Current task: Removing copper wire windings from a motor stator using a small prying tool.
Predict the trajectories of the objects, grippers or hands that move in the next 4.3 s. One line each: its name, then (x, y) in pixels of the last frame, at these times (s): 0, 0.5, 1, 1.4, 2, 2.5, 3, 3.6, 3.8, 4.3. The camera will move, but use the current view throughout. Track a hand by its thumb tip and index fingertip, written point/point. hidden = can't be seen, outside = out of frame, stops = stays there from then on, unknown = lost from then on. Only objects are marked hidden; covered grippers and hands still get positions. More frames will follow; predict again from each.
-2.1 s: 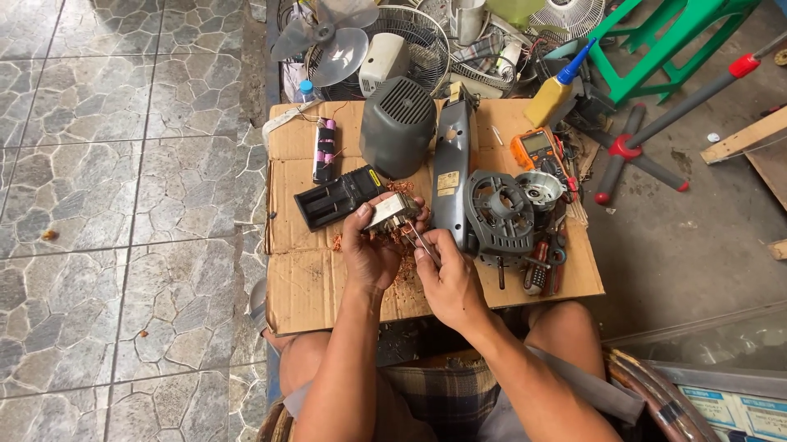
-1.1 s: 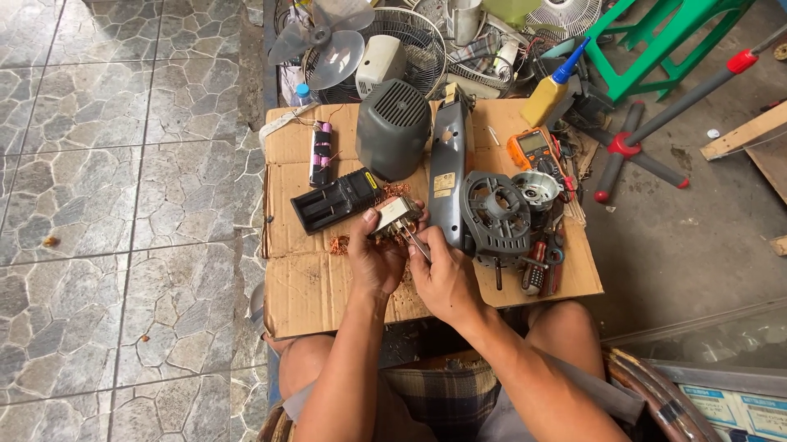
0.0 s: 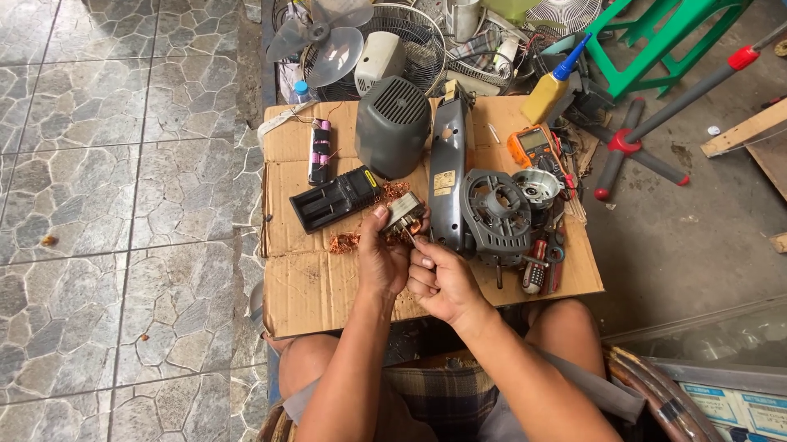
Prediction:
thin metal prying tool: (412, 239) (414, 242) (416, 245) (416, 244) (417, 242) (431, 237) (422, 233) (417, 234) stops
left hand: (377, 206)/(402, 202) (382, 209)/(401, 204) (384, 201)/(398, 205) (387, 206)/(398, 202) (381, 213)/(398, 204) (391, 219)/(401, 202) (380, 214)/(400, 195) (391, 215)/(403, 203) (387, 210)/(402, 202) (384, 210)/(400, 207)
right hand: (419, 240)/(427, 247) (422, 243)/(425, 245) (424, 244)/(423, 241) (423, 250)/(421, 248) (423, 250)/(420, 246) (423, 250)/(418, 246) (429, 239)/(413, 239) (421, 238)/(421, 233) stops

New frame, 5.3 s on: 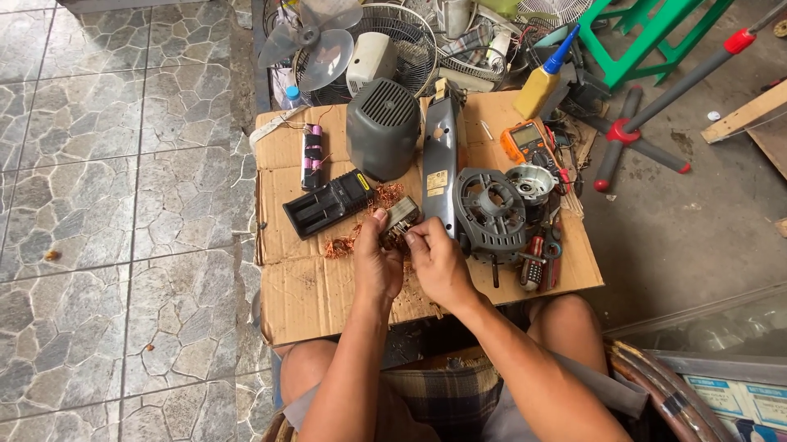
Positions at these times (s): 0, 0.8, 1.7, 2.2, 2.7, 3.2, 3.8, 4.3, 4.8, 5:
motor stator with copper windings: (400, 219) (405, 220) (407, 221) (413, 222) (407, 223) (395, 225) (402, 228) (404, 226) (406, 228) (413, 227)
left hand: (381, 211)/(392, 210) (392, 213)/(400, 206) (394, 212)/(400, 219) (412, 220)/(404, 214) (386, 214)/(403, 214) (372, 217)/(386, 214) (386, 218)/(394, 213) (392, 220)/(399, 208) (389, 219)/(401, 215) (394, 222)/(407, 217)
right hand: (412, 235)/(409, 236) (412, 243)/(411, 236) (416, 239)/(413, 241) (412, 243)/(412, 258) (426, 241)/(419, 255) (418, 243)/(419, 257) (419, 246)/(426, 254) (416, 240)/(416, 245) (417, 236)/(416, 253) (424, 234)/(421, 251)

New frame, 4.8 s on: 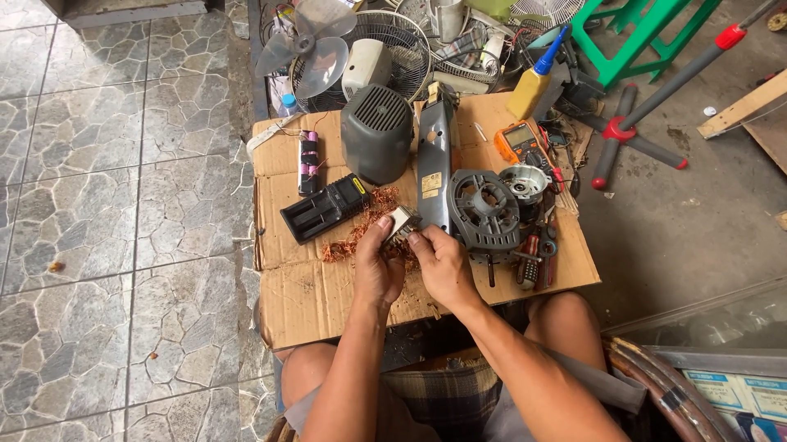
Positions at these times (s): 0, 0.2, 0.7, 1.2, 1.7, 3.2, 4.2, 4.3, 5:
motor stator with copper windings: (401, 227) (408, 226) (395, 227) (389, 223) (335, 216) (380, 231) (389, 227) stops
thin metal prying tool: hidden hidden (417, 242) (420, 233) hidden (330, 276) stops
black-handled cutting pliers: hidden hidden (437, 280) (437, 280) (437, 280) (418, 299) (384, 283) (388, 280) (411, 275)
left hand: (384, 219)/(396, 215) (389, 222)/(402, 217) (374, 217)/(382, 218) (372, 219)/(384, 206) (320, 216)/(330, 197) (361, 229)/(375, 207) (381, 230)/(385, 204) (384, 231)/(386, 204) (389, 239)/(376, 205)
right hand: (412, 236)/(411, 252) (419, 233)/(417, 250) (427, 242)/(424, 257) (434, 243)/(430, 253) (360, 288)/(364, 288) (430, 285)/(419, 271) (411, 263)/(396, 291) (414, 262)/(397, 288) (418, 249)/(415, 268)

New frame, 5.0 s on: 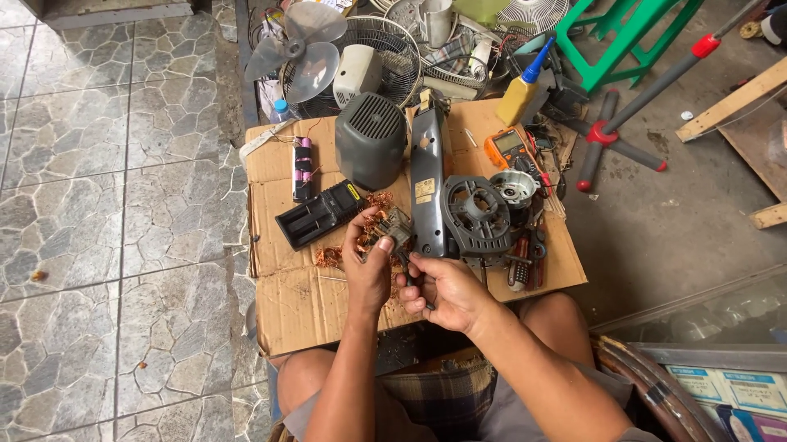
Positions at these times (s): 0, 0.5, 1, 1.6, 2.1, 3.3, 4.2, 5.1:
motor stator with copper windings: (392, 231) (386, 230) (386, 230) (394, 233) (393, 231) (376, 223) (386, 228) (384, 225)
black-handled cutting pliers: (414, 277) (407, 266) (421, 265) (410, 272) (409, 276) (420, 247) (404, 270) (403, 269)
left hand: (389, 243)/(376, 210) (360, 222)/(372, 221) (364, 234)/(382, 205) (381, 233)/(386, 204) (383, 235)/(382, 205) (359, 224)/(367, 214) (378, 235)/(373, 201) (370, 225)/(376, 202)
right hand: (417, 252)/(414, 270) (413, 261)/(411, 286) (431, 269)/(420, 283) (420, 256)/(408, 274) (417, 260)/(408, 279) (422, 251)/(414, 268) (416, 253)/(396, 269) (407, 259)/(404, 278)

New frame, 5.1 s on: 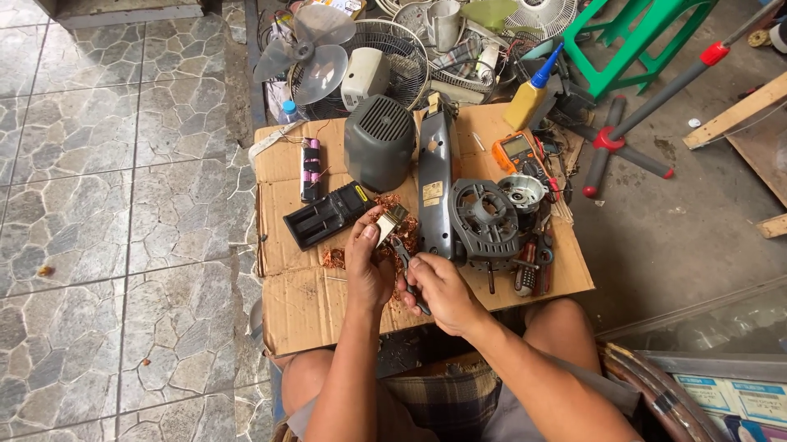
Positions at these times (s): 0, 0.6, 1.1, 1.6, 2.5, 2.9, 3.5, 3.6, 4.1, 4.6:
motor stator with copper windings: (390, 225) (395, 234) (407, 244) (413, 243) (402, 232) (394, 229) (394, 227) (399, 227) stops
black-handled cutting pliers: (409, 269) (423, 271) (424, 260) (422, 261) (429, 269) (414, 270) (413, 266) (413, 264) (414, 251) (419, 264)
left hand: (377, 224)/(382, 201) (379, 231)/(388, 208) (402, 238)/(406, 222) (405, 235)/(408, 225) (386, 222)/(396, 216) (373, 225)/(390, 207) (372, 230)/(385, 203) (381, 232)/(389, 206) (393, 227)/(392, 213) (381, 228)/(395, 217)
right hand: (412, 259)/(409, 279) (427, 270)/(421, 285) (429, 263)/(444, 278) (431, 264)/(437, 280) (429, 253)/(439, 276) (415, 253)/(413, 274) (416, 253)/(404, 267) (422, 248)/(413, 267) (409, 261)/(411, 263) (409, 252)/(405, 263)

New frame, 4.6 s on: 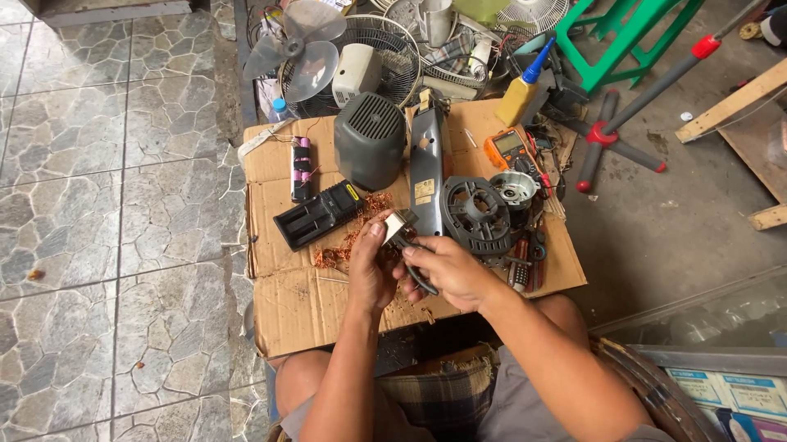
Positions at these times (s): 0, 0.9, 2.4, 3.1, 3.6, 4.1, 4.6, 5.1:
motor stator with copper windings: (397, 228) (398, 229) (406, 231) (377, 226) (370, 222) (382, 225) stops
black-handled cutting pliers: (416, 262) (405, 247) (421, 263) (411, 250) (404, 267) (406, 268) (405, 260) (407, 269)
left hand: (377, 226)/(391, 215) (383, 224)/(390, 210) (390, 230)/(399, 213) (354, 210)/(369, 203) (349, 220)/(362, 205) (368, 224)/(373, 196) (362, 219)/(375, 207) (355, 225)/(375, 203)
right hand: (405, 250)/(401, 261) (403, 254)/(412, 265) (415, 238)/(412, 254) (407, 258)/(413, 270) (413, 253)/(397, 272) (413, 251)/(401, 270) (409, 257)/(407, 282) (415, 256)/(406, 276)

